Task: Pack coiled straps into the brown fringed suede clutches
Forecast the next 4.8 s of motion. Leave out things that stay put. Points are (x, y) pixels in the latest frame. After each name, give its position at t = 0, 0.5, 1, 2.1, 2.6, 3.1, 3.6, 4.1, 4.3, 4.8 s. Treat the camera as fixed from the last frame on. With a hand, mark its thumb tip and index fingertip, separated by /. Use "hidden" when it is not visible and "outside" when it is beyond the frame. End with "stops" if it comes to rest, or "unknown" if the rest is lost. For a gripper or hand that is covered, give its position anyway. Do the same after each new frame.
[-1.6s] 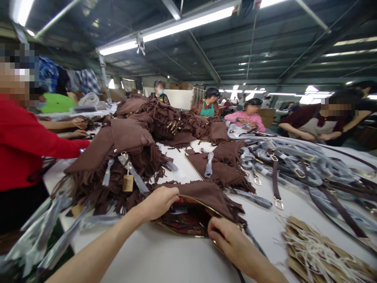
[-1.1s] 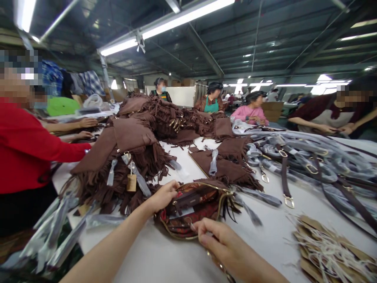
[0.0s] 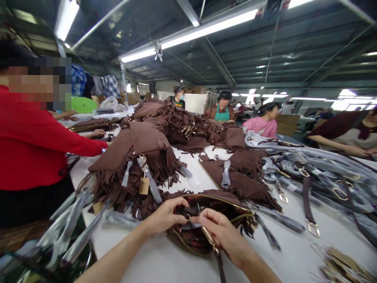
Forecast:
brown fringed suede clutch: (207, 218) (205, 214) (205, 215) (206, 212) (202, 216) (214, 209) (206, 214) (206, 212) stops
coiled strap in plastic wrap: hidden hidden hidden (216, 248) (213, 265) (215, 268) (217, 271) (216, 272) (217, 272) (218, 278)
left hand: (186, 224)/(189, 213) (186, 216)/(185, 206) (186, 216)/(188, 210) (219, 229)/(212, 234) (211, 220)/(205, 225) unknown
right hand: (198, 217)/(204, 228) (198, 220)/(197, 228) (191, 216)/(190, 221) (212, 197)/(206, 199) (206, 210)/(201, 208) (209, 204)/(203, 205) (204, 213)/(202, 218) (203, 214)/(202, 219) (203, 216)/(202, 223) (210, 230)/(203, 225)

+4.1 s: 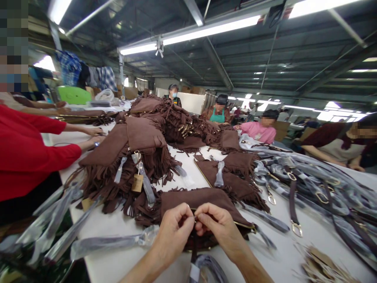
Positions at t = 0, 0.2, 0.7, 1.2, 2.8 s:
brown fringed suede clutch: (199, 211) (200, 209) (203, 210) (219, 226) (201, 222)
coiled strap in plastic wrap: (206, 270) (207, 269) (208, 275) (212, 278) hidden
left hand: (193, 217)/(191, 227) (193, 217)/(192, 228) (193, 222)/(197, 222) (175, 210)/(181, 216) outside
right hand: (196, 213)/(195, 218) (196, 214)/(195, 221) (202, 229)/(195, 224) outside outside

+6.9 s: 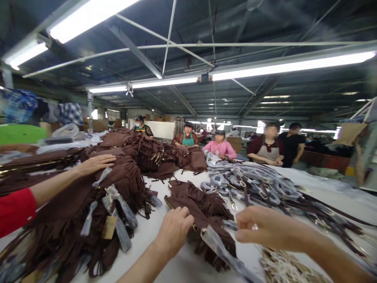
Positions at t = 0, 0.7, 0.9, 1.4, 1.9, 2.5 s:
brown fringed suede clutch: (203, 224) (177, 231) (182, 235) (175, 247) (178, 247) (177, 254)
left hand: (189, 224)/(190, 229) (158, 237)/(167, 224) (117, 238)/(128, 227) outside/(153, 276) (159, 252)/(165, 256) (172, 257)/(186, 240)

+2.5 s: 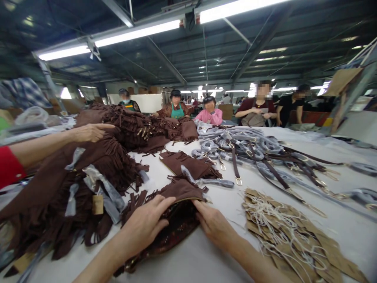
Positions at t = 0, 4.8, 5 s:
brown fringed suede clutch: (168, 216) (156, 213) (156, 213)
coiled strap in plastic wrap: hidden (173, 206) (182, 212)
left hand: (162, 220)/(175, 204) (202, 224)/(209, 207) (176, 201)/(183, 202)

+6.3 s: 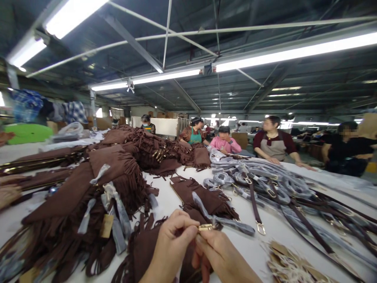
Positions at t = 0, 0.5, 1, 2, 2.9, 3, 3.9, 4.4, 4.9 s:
brown fringed suede clutch: (165, 248) (165, 248) (176, 246) (169, 250) (169, 241) (167, 242) (164, 242) (164, 244) (164, 246)
coiled strap in plastic wrap: (188, 271) (182, 281) outside outside outside outside outside outside outside
left hand: (197, 226)/(199, 233) (213, 228)/(209, 247) outside/(198, 250) (186, 268)/(192, 276) (189, 235)/(194, 234) (186, 237)/(193, 237) (188, 241)/(199, 230) (192, 239)/(202, 231) (192, 240)/(199, 236)
right hand: (190, 233)/(192, 254) (224, 217)/(204, 228) (267, 251)/(260, 255) (195, 247)/(201, 255) (209, 238)/(209, 244) (209, 238)/(209, 244) (204, 235)/(205, 242) (204, 235)/(205, 242) (205, 242)/(203, 248)

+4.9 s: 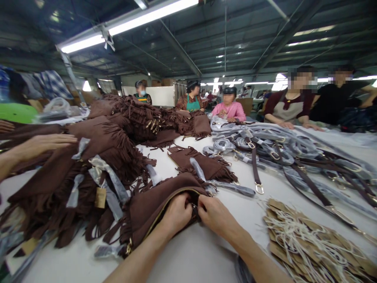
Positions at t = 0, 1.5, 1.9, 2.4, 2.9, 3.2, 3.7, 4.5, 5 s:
brown fringed suede clutch: (164, 208) (159, 212) (159, 209) (157, 210) (158, 210) (157, 210) (156, 210) (161, 209) (162, 215)
coiled strap in plastic wrap: (247, 269) (221, 255) (221, 250) (222, 250) (223, 250) (222, 251) (222, 250) (225, 256) hidden
left hand: (188, 204)/(195, 201) (184, 205)/(187, 209) (190, 206)/(192, 208) (193, 202)/(191, 206) (189, 201)/(188, 203) (190, 200)/(189, 207) (186, 199)/(186, 207) (174, 222)/(186, 206) (153, 222)/(164, 224)
right hand: (201, 205)/(199, 211) (200, 184)/(196, 181) (205, 175)/(201, 177) (190, 190)/(189, 192) (190, 194)/(190, 197) (190, 196)/(191, 201) (189, 199)/(189, 207) (216, 246)/(210, 232) unknown

